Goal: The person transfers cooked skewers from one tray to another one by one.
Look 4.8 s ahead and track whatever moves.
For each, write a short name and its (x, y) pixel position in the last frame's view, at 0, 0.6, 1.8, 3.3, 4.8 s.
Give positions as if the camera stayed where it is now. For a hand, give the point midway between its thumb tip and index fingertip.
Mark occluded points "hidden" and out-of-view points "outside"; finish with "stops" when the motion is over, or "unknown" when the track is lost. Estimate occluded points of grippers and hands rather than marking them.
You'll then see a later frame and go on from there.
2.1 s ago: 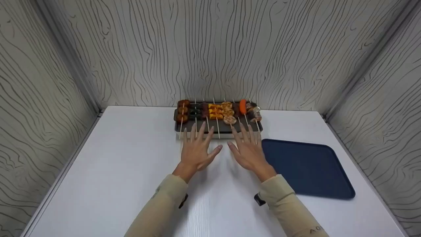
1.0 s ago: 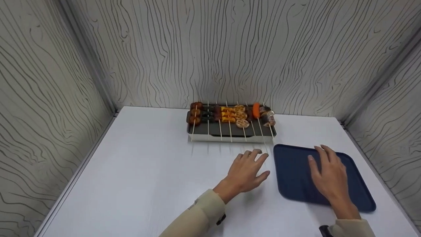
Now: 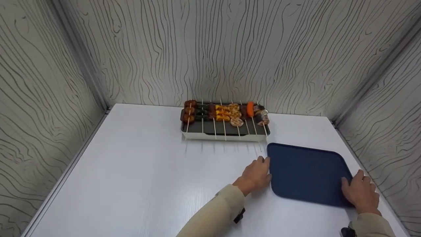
dark blue tray: (311, 174) (313, 174) (310, 175) (288, 172) (254, 174)
left hand: (274, 172) (277, 170) (271, 179) (247, 179) (213, 184)
right hand: (356, 179) (357, 182) (359, 186) (335, 180) (299, 181)

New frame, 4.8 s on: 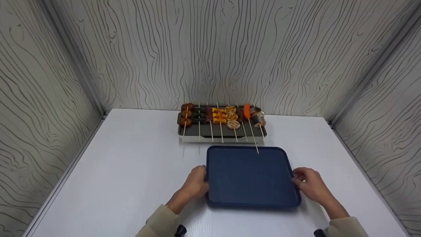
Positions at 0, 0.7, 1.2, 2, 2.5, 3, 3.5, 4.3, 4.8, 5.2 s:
dark blue tray: (251, 176) (238, 177) (231, 177) stops
left hand: (211, 187) (197, 188) (192, 188) (194, 186) (195, 174) stops
right hand: (297, 182) (283, 182) (276, 181) (274, 181) (273, 182) (273, 181) (273, 181) (273, 181) (275, 168) (275, 151)

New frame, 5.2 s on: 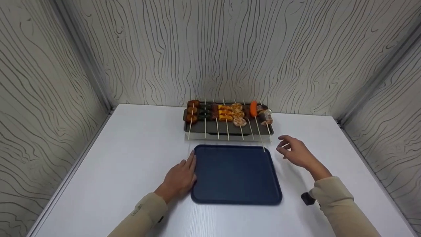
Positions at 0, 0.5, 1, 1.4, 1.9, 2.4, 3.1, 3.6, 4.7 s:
silver fish chunk skewer: (265, 117) (265, 117) (264, 116) (265, 117) (265, 116) (272, 115) (278, 115) (284, 122) (289, 150)
right hand: (281, 150) (276, 141) (274, 140) (273, 141) (274, 139) (279, 139) (286, 144) (293, 152) (297, 184)

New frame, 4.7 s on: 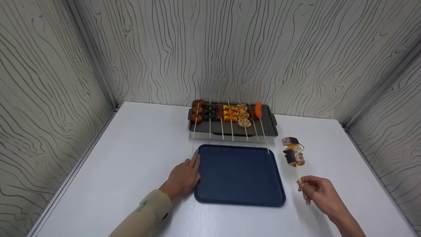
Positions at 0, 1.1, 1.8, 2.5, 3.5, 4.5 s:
silver fish chunk skewer: (293, 152) (275, 167) stops
right hand: (302, 187) (286, 203) (286, 204) (286, 204) (297, 172) (284, 142)

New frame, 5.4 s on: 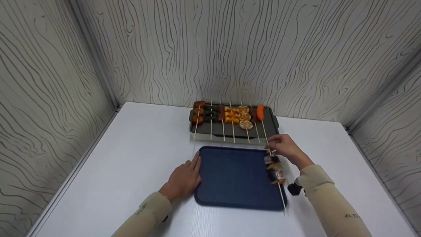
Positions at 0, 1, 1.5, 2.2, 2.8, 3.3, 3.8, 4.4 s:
orange sausage skewer: (260, 113) (272, 112) (276, 114) (281, 124) (278, 148) (268, 161) (262, 163) (262, 162)
right hand: (272, 147) (281, 151) (287, 158) (295, 175) (297, 205) (288, 216) (282, 216) (282, 217)

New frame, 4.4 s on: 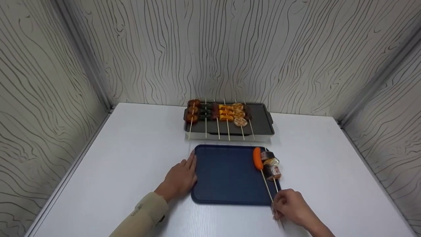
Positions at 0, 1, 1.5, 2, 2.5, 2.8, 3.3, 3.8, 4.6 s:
dark brown meat skewer: (248, 112) (248, 112) (248, 112) (248, 112) (248, 112) (248, 112) (248, 112) (250, 113) (273, 105)
right hand: (278, 211) (284, 199) (294, 179) (297, 149) (283, 139) (269, 139) (259, 139) (262, 137) (281, 138)

